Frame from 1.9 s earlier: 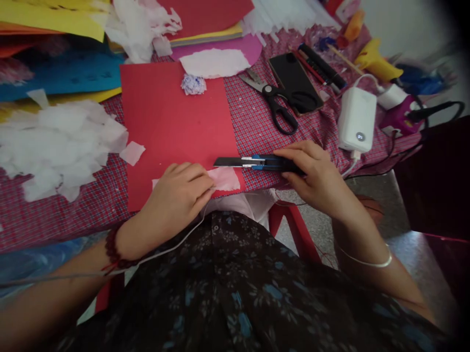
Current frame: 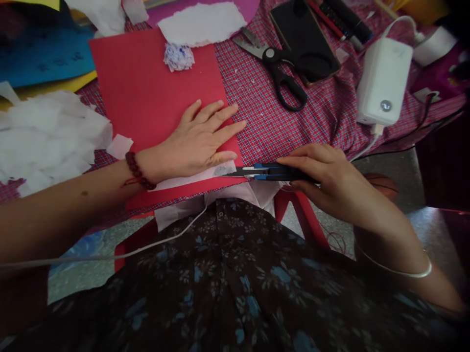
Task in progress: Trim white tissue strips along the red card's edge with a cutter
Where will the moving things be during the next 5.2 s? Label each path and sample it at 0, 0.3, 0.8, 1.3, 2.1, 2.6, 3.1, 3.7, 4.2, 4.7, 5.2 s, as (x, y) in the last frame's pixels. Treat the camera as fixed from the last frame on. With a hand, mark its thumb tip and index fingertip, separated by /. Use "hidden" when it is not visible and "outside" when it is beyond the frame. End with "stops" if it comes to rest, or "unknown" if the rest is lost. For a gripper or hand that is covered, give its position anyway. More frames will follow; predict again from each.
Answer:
blue and black utility knife: (266, 172) (265, 170) (259, 165) (260, 161) (252, 159) (244, 161) (243, 166) (244, 177) (247, 178) (239, 172) (237, 171)
folded white tissue strip: (197, 177) (199, 170) (198, 171) (199, 169) (194, 170) (195, 173) (190, 174) (194, 177) (187, 172) stops
left hand: (233, 144)/(242, 123) (194, 173)/(207, 149) (194, 197)/(199, 159) (197, 195)/(207, 162) (197, 196)/(209, 162) (198, 196)/(208, 160) (198, 167)/(211, 137) (228, 151)/(240, 130) (204, 148)/(217, 124) (203, 160)/(217, 133) (203, 161)/(217, 135)
right hand: (290, 179)/(268, 165) (290, 177)/(267, 163) (286, 171)/(263, 157) (284, 165)/(260, 154) (277, 163)/(251, 153) (264, 164)/(240, 156) (264, 172)/(240, 161) (266, 184)/(245, 170) (271, 185)/(249, 169) (265, 177)/(237, 163) (261, 176)/(233, 164)

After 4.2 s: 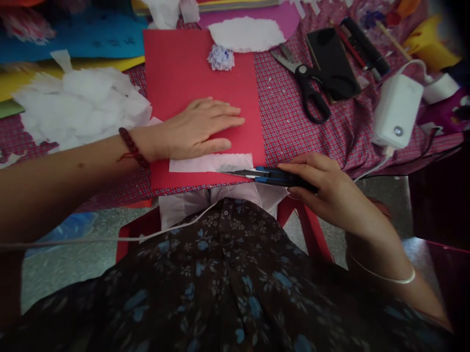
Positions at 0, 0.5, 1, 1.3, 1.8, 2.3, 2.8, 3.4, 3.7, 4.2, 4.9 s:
blue and black utility knife: (267, 176) (263, 168) (261, 167) (252, 167) (246, 170) (251, 178) (252, 174) (236, 171) (234, 173) (244, 172) (234, 172)
left hand: (236, 141)/(245, 122) (229, 152)/(243, 131) (230, 153)/(243, 132) (232, 152)/(243, 131) (234, 152)/(245, 131) (231, 151)/(247, 130) (233, 149)/(246, 130) (234, 149)/(249, 131) (222, 130)/(231, 129) (198, 151)/(215, 129) (199, 151)/(215, 129)
right hand: (290, 185)/(272, 167) (286, 177)/(263, 160) (282, 175)/(260, 160) (273, 174)/(252, 161) (266, 174)/(244, 162) (271, 188)/(253, 170) (273, 182)/(253, 163) (257, 178)/(237, 164) (256, 179)/(238, 167) (265, 180)/(244, 164) (256, 178)/(235, 165)

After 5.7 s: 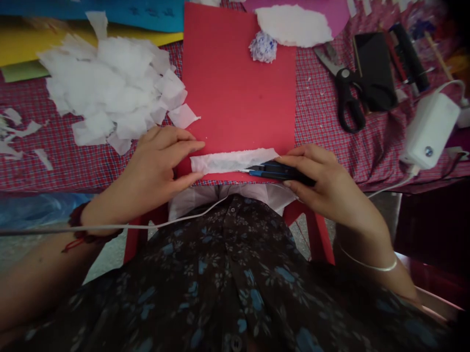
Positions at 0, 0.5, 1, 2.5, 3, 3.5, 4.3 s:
blue and black utility knife: (263, 170) (257, 170) (256, 169) (246, 167) (254, 167) (247, 168) (246, 167)
folded white tissue strip: (234, 161) (225, 161) (229, 158) (220, 160) (229, 158) (220, 161) (221, 160)
left hand: (201, 168)/(211, 150) (203, 169)/(205, 166) (202, 162)/(199, 170) (214, 171)/(213, 154) (228, 184)/(248, 187) (217, 122)/(215, 121) (222, 154)/(228, 122)
right hand: (285, 179)/(266, 162) (277, 178)/(258, 163) (276, 176)/(256, 163) (269, 173)/(246, 161) stops

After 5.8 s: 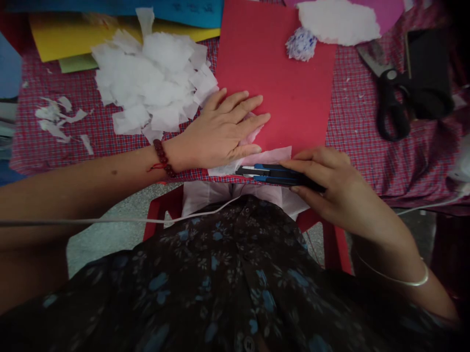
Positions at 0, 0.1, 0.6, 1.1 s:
blue and black utility knife: (268, 174) (265, 173) (259, 180) (312, 143)
left hand: (257, 147)/(267, 121) (258, 147)/(266, 121) (260, 148)/(270, 113) (245, 120)/(255, 105)
right hand: (293, 182)/(270, 166) (290, 182)/(267, 165) (282, 193)/(262, 174) (320, 172)/(316, 144)

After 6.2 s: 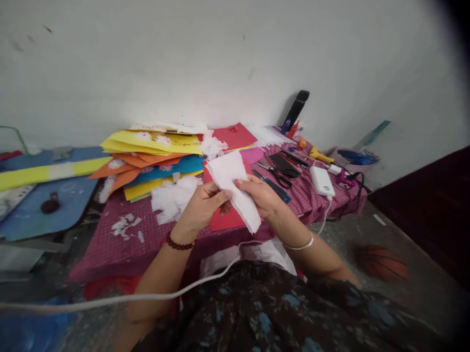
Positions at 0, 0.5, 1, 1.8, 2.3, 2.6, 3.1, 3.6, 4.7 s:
wide white tissue sheet: (235, 188) (191, 190) (253, 144) (255, 148) stops
white tissue strip: hidden hidden (175, 177) (242, 202) (245, 213) (247, 213) (243, 207) stops
right hand: (233, 183)/(225, 184) (189, 180)/(191, 187) (250, 126)/(246, 130) (255, 201)/(242, 183) (261, 213)/(257, 214) (266, 216)/(259, 212) (262, 205)/(263, 210) (261, 205)/(261, 210) (261, 204)/(264, 209)

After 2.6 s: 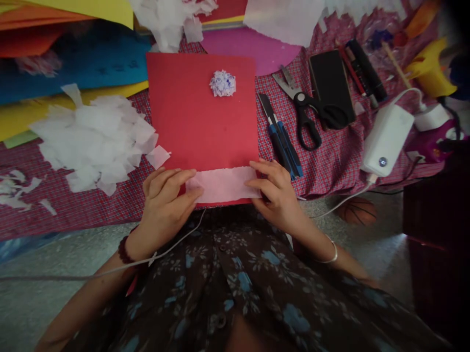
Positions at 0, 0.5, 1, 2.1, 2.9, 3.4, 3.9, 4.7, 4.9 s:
white tissue strip: (223, 184) (219, 175) (217, 177) (217, 175) (217, 174) (216, 174) (217, 172) stops
left hand: (192, 195)/(202, 194) (191, 180)/(188, 187) (185, 188)/(189, 186) (186, 185)/(186, 186) (186, 175)/(179, 188) (185, 174)/(178, 189) (202, 184)/(203, 173) (227, 203)/(226, 174) (203, 202)/(196, 176)
right hand: (252, 191)/(242, 186) (252, 175)/(251, 181) (250, 175)/(247, 180) (250, 173)/(253, 181) (250, 172)/(254, 181) (250, 170)/(255, 179) (253, 169)/(251, 168) (233, 199)/(226, 174) (235, 198)/(227, 174)

